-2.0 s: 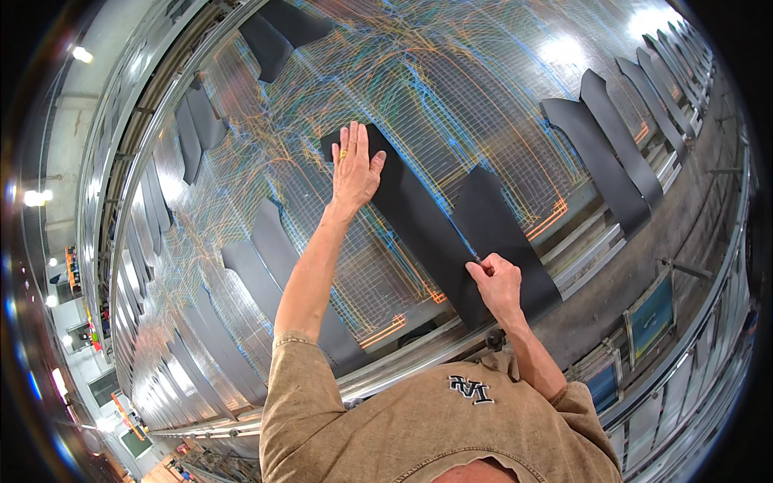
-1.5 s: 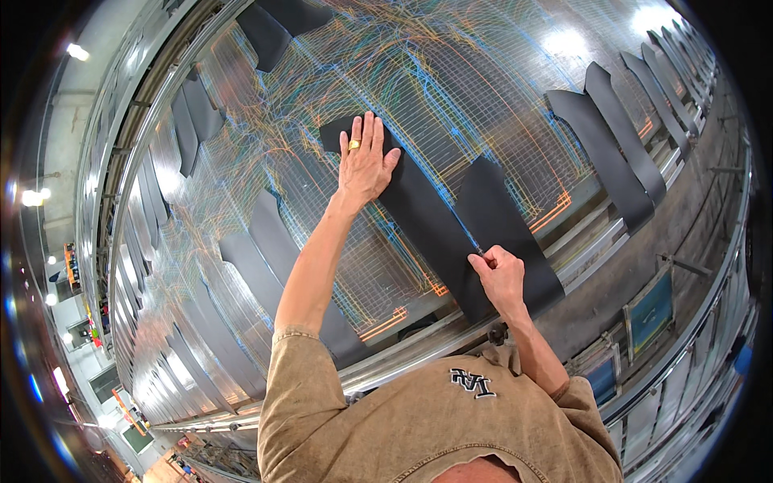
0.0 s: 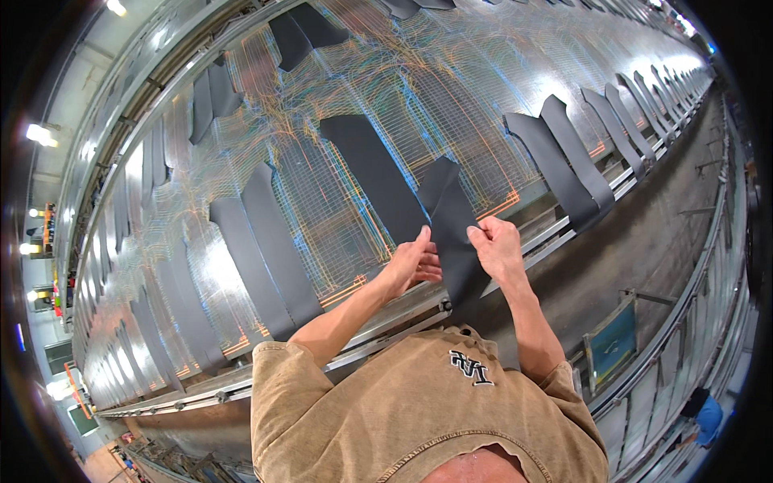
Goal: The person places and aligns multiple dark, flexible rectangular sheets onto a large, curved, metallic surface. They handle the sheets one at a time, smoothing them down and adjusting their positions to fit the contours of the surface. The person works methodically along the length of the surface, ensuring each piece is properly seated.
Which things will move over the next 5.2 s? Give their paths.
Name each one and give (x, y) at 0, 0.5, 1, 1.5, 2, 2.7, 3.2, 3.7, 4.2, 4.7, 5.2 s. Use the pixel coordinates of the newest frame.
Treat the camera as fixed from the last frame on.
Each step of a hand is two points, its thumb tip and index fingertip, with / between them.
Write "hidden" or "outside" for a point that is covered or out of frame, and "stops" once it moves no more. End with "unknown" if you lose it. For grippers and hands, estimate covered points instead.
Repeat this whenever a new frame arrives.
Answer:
dark flexible sheet: (454, 229) (464, 204) (438, 177) (422, 169) (425, 170) (427, 170) (429, 170) (430, 174) (427, 175) stops
left hand: (430, 234)/(441, 247) (435, 183)/(438, 181) (404, 127)/(400, 126) (384, 113)/(380, 110) (374, 116)/(371, 114) (376, 115)/(372, 113) (379, 114)/(375, 111) (378, 113)/(375, 111) (375, 114)/(373, 112) (407, 136)/(404, 111) (411, 122)/(403, 98)
right hand: (472, 228)/(478, 236) (495, 209)/(500, 218) (466, 221)/(475, 222) (459, 224)/(460, 220) (470, 220)/(475, 226) (473, 222)/(482, 231) (475, 221)/(485, 232) (472, 226)/(483, 234) (469, 227)/(481, 234) stops

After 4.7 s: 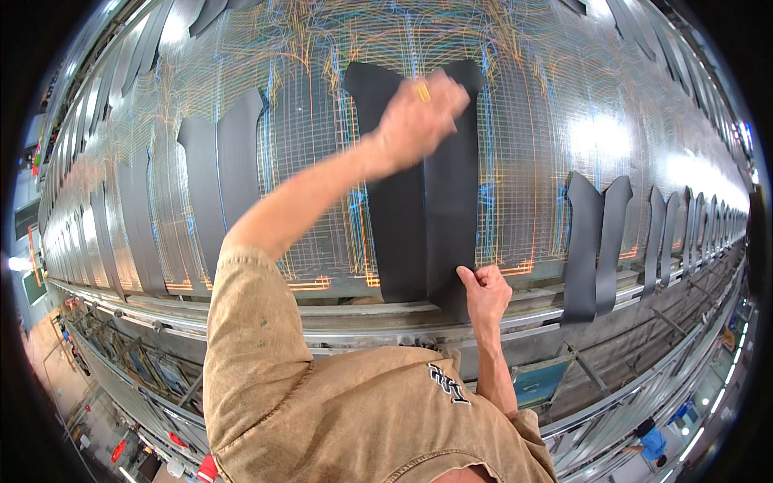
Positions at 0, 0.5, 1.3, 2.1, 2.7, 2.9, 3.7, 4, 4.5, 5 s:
dark flexible sheet: (452, 191) (448, 186) (450, 191) (476, 111) stops
dark flexible sheet: (583, 245) (583, 245) (583, 245) (583, 245) (583, 245) (578, 246) (537, 234) (558, 264) (557, 214) (542, 185)
left hand: (451, 130)/(464, 100) (464, 112)/(469, 77) (429, 97)/(446, 73) (432, 274)/(468, 262) (464, 294)/(480, 273) (511, 286)/(510, 268) (541, 191)/(544, 201) (565, 198)/(564, 202) (554, 125)/(546, 122) (537, 91)/(530, 91)
right hand: (463, 267)/(477, 281) (461, 266)/(475, 279) (462, 285)/(479, 290) (458, 272)/(468, 275) (580, 310)/(590, 310) (576, 305)/(587, 303) (594, 308)/(590, 306) (608, 325)/(607, 321) (587, 286)/(585, 286) (573, 249)/(568, 253)

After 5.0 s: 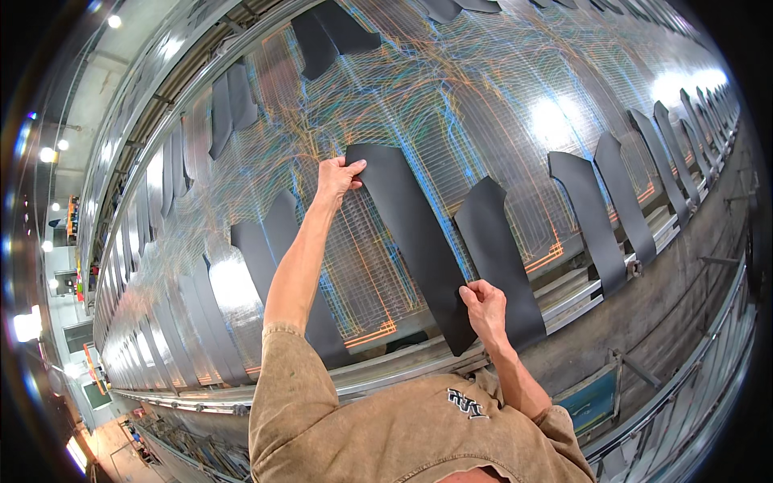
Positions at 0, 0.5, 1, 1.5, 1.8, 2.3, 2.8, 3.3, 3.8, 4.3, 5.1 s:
left hand: (364, 161)/(361, 165) (364, 156)/(361, 160) (364, 156)/(360, 160) (361, 155)/(356, 158) (361, 154)/(353, 157) (359, 154)/(351, 157) (361, 154)/(354, 157) (364, 155)/(354, 156) (364, 156)/(360, 160) (364, 156)/(360, 159) (387, 165)/(382, 141)

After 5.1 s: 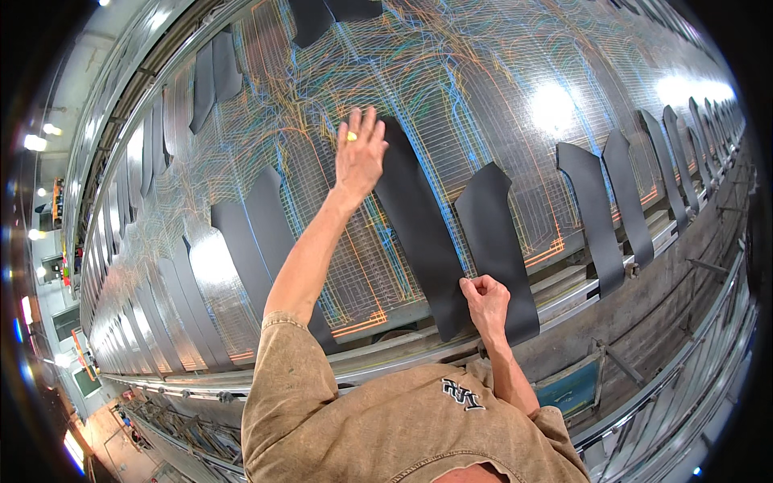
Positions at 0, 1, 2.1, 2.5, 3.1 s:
left hand: (382, 142)/(378, 116) (423, 197)/(414, 159) (437, 318)/(464, 300) (418, 329)/(439, 319) (496, 303)/(492, 304)
right hand: (465, 279)/(469, 289) (465, 278)/(470, 290) (466, 307)/(472, 303) (515, 320)/(524, 311) (524, 318)/(538, 311)

